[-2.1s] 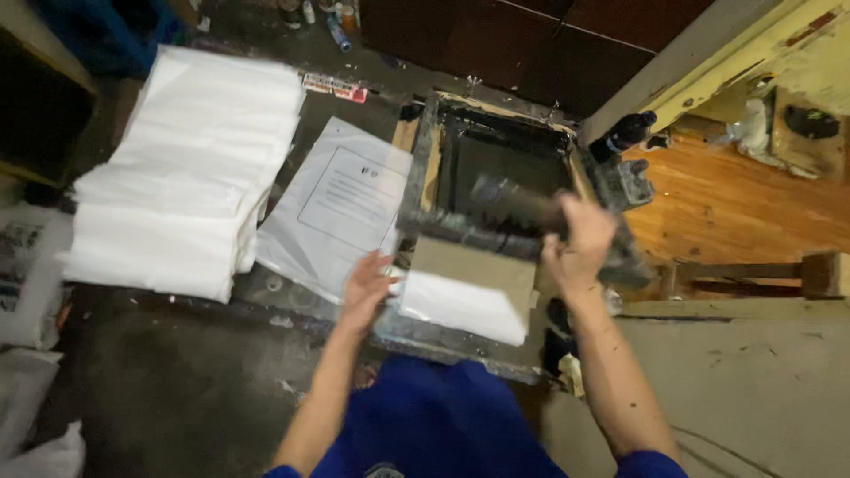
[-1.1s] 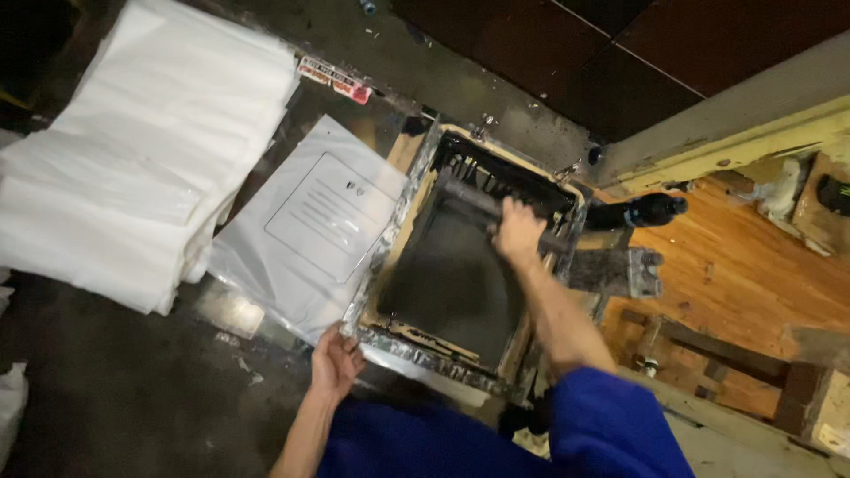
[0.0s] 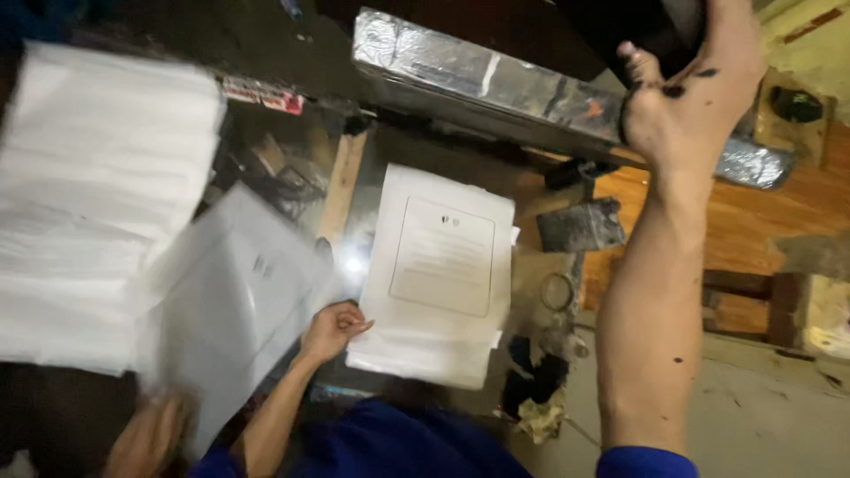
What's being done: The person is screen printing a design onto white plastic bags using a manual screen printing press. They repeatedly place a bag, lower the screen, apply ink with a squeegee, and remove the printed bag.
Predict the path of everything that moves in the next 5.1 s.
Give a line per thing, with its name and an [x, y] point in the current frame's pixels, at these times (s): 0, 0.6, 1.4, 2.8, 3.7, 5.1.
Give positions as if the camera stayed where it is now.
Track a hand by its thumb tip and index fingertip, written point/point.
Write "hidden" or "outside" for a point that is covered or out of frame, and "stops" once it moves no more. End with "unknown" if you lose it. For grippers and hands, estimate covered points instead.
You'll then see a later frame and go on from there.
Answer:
screen printing frame: [545, 80] [445, 268] [431, 253] [523, 158] [442, 250] [445, 228]
ink-stained squeegee: [644, 29] [472, 290] [461, 165] [626, 131] [439, 313] [513, 223]
white plastic bag: [436, 276] [252, 300] hidden hidden hidden hidden
white plastic bag: hidden hidden hidden [436, 319] [436, 319] [409, 337]
left hand: [365, 322]/[359, 322] [342, 373]/[331, 335] [335, 348]/[338, 351] [216, 337]/[215, 313] [331, 344]/[338, 345] [367, 348]/[362, 316]
right hand: [635, 48]/outside [495, 313]/[500, 284] [457, 188]/[467, 163] [572, 150]/[621, 95] [436, 327]/[437, 296] [537, 261]/[552, 228]

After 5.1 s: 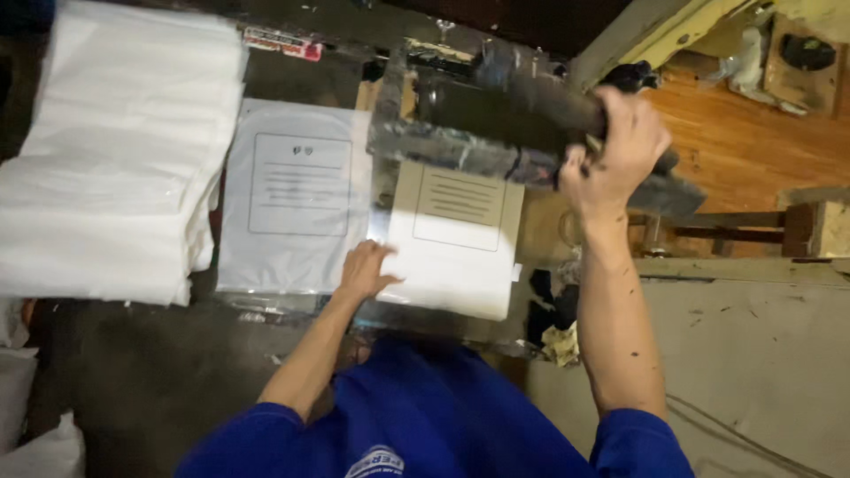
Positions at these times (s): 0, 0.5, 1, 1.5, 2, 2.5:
screen printing frame: [491, 113] [559, 9] outside [504, 126] [419, 113] [475, 210]
ink-stained squeegee: [558, 100] outside outside [543, 124] [433, 215] [525, 132]
white plastic bag: [454, 236] [459, 168] [73, 131] outside outside hidden
left hand: [401, 280]/[394, 250] [367, 241]/[374, 236] [42, 192]/[21, 167] [252, 205]/[240, 187] [325, 226]/[330, 225] [364, 296]/[371, 312]
right hand: [581, 135]/[597, 97] outside outside [567, 168]/[583, 121] [424, 212]/[416, 190] [529, 146]/[535, 118]

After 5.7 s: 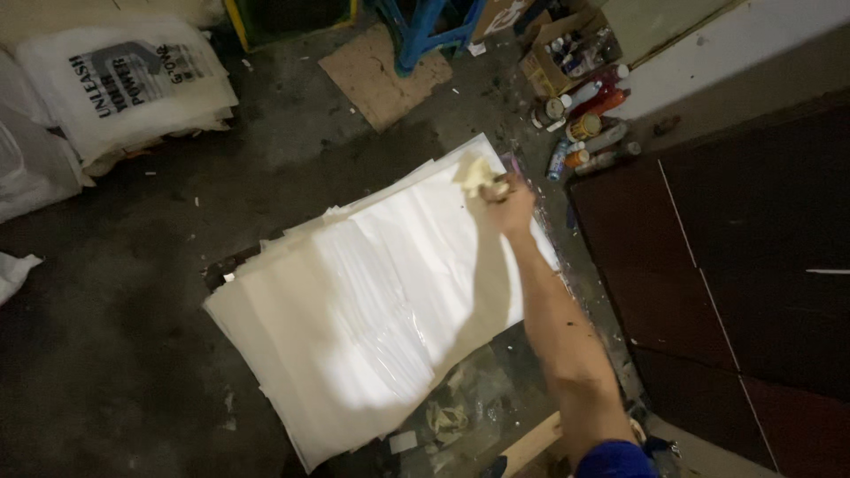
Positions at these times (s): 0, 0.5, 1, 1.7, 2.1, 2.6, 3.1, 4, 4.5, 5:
screen printing frame: hidden [620, 446] [620, 446] outside outside outside outside outside outside outside
pale yellow rag: [478, 177] [482, 183] [573, 336] outside outside stops
right hand: [480, 192]/[495, 183] [480, 189]/[494, 187] [572, 350]/[591, 341] outside outside outside outside outside outside outside

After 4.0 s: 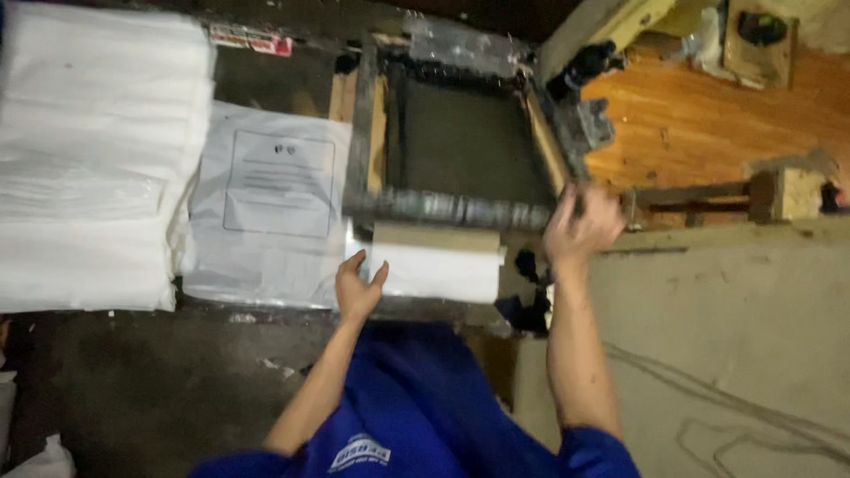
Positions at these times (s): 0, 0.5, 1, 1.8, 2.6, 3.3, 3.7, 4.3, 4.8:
screen printing frame: [458, 139] [444, 166] [445, 160] [441, 162] [473, 102] [513, 13] outside [498, 108] [443, 149]
ink-stained squeegee: [465, 46] [466, 60] [455, 197] [458, 84] [540, 84] outside outside [528, 101] [455, 234]
white plastic bag: [436, 263] [436, 263] [436, 263] [436, 263] [441, 221] [426, 165] [36, 74] [59, 211] [59, 211]
left hand: [385, 265]/[363, 254] [359, 251]/[364, 254] [360, 249]/[351, 262] [366, 251]/[360, 260] [401, 253]/[392, 226] [338, 172]/[345, 160] outside [280, 193]/[273, 177] [348, 254]/[350, 255]
right hand: [573, 188]/[582, 187] [453, 86]/[470, 35] [451, 215]/[453, 180] [458, 116]/[461, 80] [551, 120]/[571, 75] unknown

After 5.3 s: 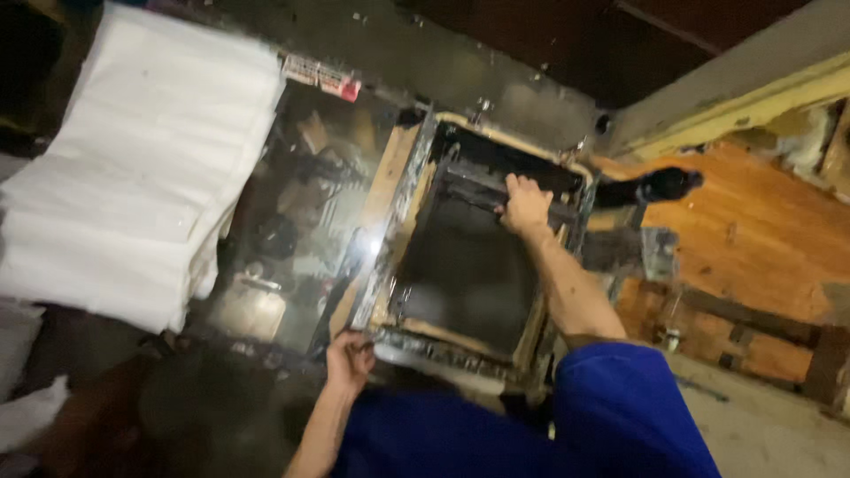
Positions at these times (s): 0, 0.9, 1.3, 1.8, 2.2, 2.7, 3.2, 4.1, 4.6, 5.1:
screen printing frame: [475, 252] [595, 178] [620, 72] [573, 156] [488, 233] [477, 237] [490, 237] [482, 235] [478, 234] [469, 231]
ink-stained squeegee: [507, 195] [729, 173] [717, 57] [665, 111] [491, 294] [512, 172] [490, 323] [480, 313] [475, 307] [507, 164]
white plastic bag: [438, 372] [472, 276] [349, 259] [145, 225] [145, 225] [145, 225] [145, 225] [145, 225] hidden hidden
white plastic bag: hidden hidden [436, 357] [436, 357] [436, 357] [436, 357] [436, 357] [328, 257] [295, 259] hidden
left hand: [360, 333]/[355, 342] [421, 317]/[414, 313] [263, 229]/[275, 219] [6, 233]/outside [382, 311]/[379, 305] [362, 316]/[358, 321] [379, 325]/[363, 321] [251, 308]/[253, 286] [367, 319]/[373, 321] [368, 320]/[368, 327]
right hand: [500, 214]/[509, 184] [681, 190]/[733, 140] [711, 100]/[739, 44] [669, 170]/[727, 129] [485, 315]/[500, 282] [508, 190]/[515, 163] [493, 337]/[498, 312] unknown

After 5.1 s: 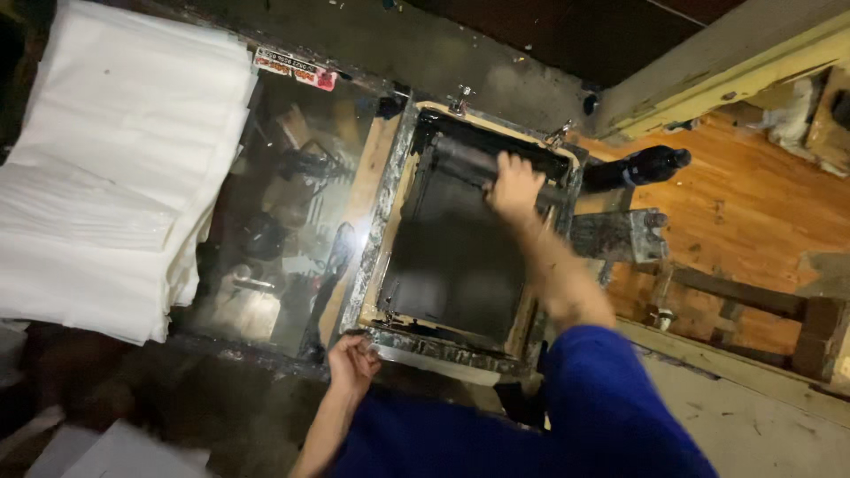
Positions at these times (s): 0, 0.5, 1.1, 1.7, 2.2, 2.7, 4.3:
screen printing frame: [458, 242] [470, 250] [582, 192] [562, 155] [463, 262] [466, 242] hidden
ink-stained squeegee: [494, 173] [472, 342] [695, 143] [661, 91] [489, 312] [482, 233] hidden
white plastic bag: [438, 368] [438, 368] [459, 280] [207, 241] [145, 244] stops
white plastic bag: hidden hidden hidden [427, 370] [427, 370] [427, 370] [319, 272]
left hand: [359, 338]/[359, 345] [370, 352]/[358, 347] [402, 328]/[397, 329] [68, 274]/[64, 244] [341, 348]/[346, 325] [334, 337]/[333, 343] [278, 340]/[268, 325]
right hand: [492, 190]/[502, 164] [471, 352]/[473, 328] [670, 171]/[734, 123] [667, 150]/[722, 115] [487, 327]/[495, 303] [485, 235]/[484, 212] unknown

